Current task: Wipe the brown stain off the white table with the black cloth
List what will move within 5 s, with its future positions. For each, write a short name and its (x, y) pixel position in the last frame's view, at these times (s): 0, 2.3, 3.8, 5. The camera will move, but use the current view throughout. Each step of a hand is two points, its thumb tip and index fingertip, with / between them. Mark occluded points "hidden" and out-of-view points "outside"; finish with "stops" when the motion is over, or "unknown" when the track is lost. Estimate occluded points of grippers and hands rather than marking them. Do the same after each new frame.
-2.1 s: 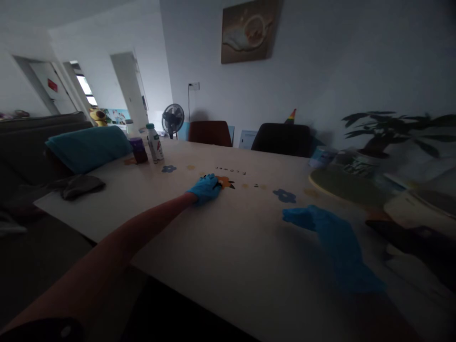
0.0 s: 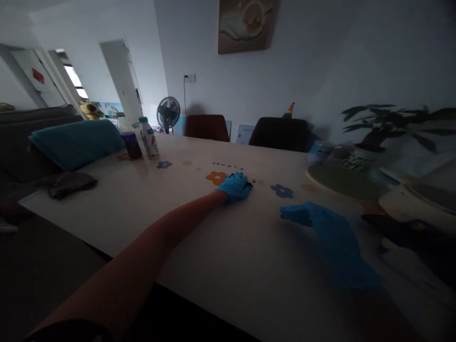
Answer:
black cloth: (248, 185) (273, 215) (209, 177) (265, 225)
left hand: (249, 186)/(246, 186) (276, 217)/(269, 214) (210, 179)/(208, 180) (267, 231)/(264, 226)

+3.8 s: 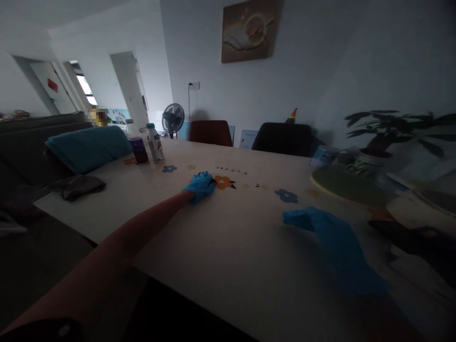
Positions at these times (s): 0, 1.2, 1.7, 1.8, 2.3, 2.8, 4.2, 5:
black cloth: (212, 181) (269, 229) (237, 192) (231, 186) (222, 180) (223, 185) (234, 190) (225, 179)
left hand: (213, 183)/(212, 184) (271, 235)/(268, 230) (238, 194)/(236, 194) (232, 189)/(231, 187) (225, 182)/(224, 183) (225, 186)/(225, 184) (235, 191)/(234, 191) (227, 180)/(224, 182)

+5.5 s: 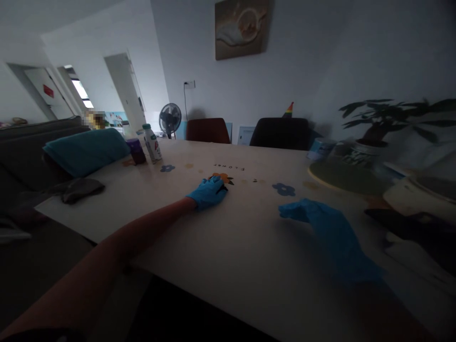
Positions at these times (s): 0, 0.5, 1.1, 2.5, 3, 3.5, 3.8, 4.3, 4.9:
black cloth: (222, 188) (224, 192) (227, 176) (267, 203) (181, 171) (186, 181) (211, 200) (286, 242) (205, 174)
left hand: (223, 190)/(223, 190) (224, 196)/(224, 194) (227, 176)/(225, 177) (268, 207)/(267, 205) (185, 172)/(183, 173) (187, 183)/(185, 185) (215, 204)/(213, 203) (293, 251)/(289, 240) (207, 175)/(206, 171)

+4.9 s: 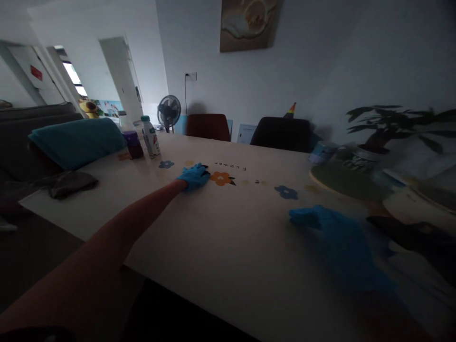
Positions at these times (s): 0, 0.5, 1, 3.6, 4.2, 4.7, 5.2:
black cloth: (205, 172) (187, 167) (238, 192) (275, 217) (268, 199) (256, 188) (259, 208)
left hand: (208, 173)/(206, 169) (190, 168)/(186, 168) (241, 196)/(238, 193) (278, 222)/(271, 218) (272, 203)/(266, 201) (259, 188)/(255, 186) (263, 212)/(259, 209)

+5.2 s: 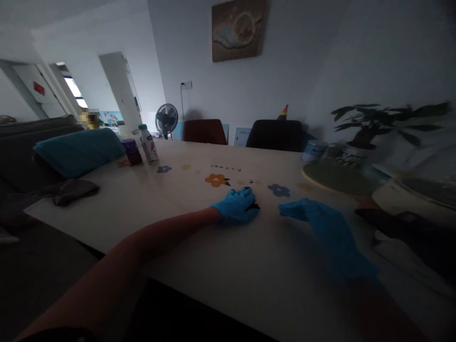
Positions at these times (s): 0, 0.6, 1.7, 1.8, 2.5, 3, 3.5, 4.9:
black cloth: (254, 206) (258, 219) (266, 192) (267, 198) (275, 225) (281, 202) (277, 190) (214, 182)
left hand: (257, 210)/(254, 207) (260, 223)/(257, 219) (269, 194)/(265, 193) (270, 201)/(266, 199) (279, 230)/(274, 223) (286, 207)/(287, 197) (281, 192)/(275, 188) (216, 184)/(213, 186)

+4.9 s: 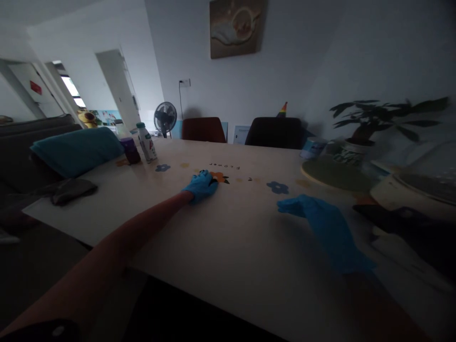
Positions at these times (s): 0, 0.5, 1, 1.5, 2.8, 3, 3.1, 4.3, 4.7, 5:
black cloth: (213, 181) (264, 207) (271, 209) (270, 205) (260, 199) (263, 204) (265, 206) (263, 198) (263, 201) (262, 209)
left hand: (215, 182)/(212, 184) (268, 211)/(262, 207) (274, 212)/(267, 209) (272, 208)/(267, 206) (263, 202)/(259, 200) (267, 207)/(262, 205) (268, 210)/(263, 206) (267, 200)/(262, 199) (266, 204)/(261, 202) (266, 212)/(261, 211)
right hand: (299, 195)/(281, 205) (298, 200)/(282, 207) (299, 204)/(280, 206) (303, 198)/(284, 208) (295, 208)/(281, 209) (290, 214)/(280, 208) (290, 215)/(279, 208) (298, 205)/(281, 211) (295, 214)/(280, 210) (294, 210)/(279, 208)

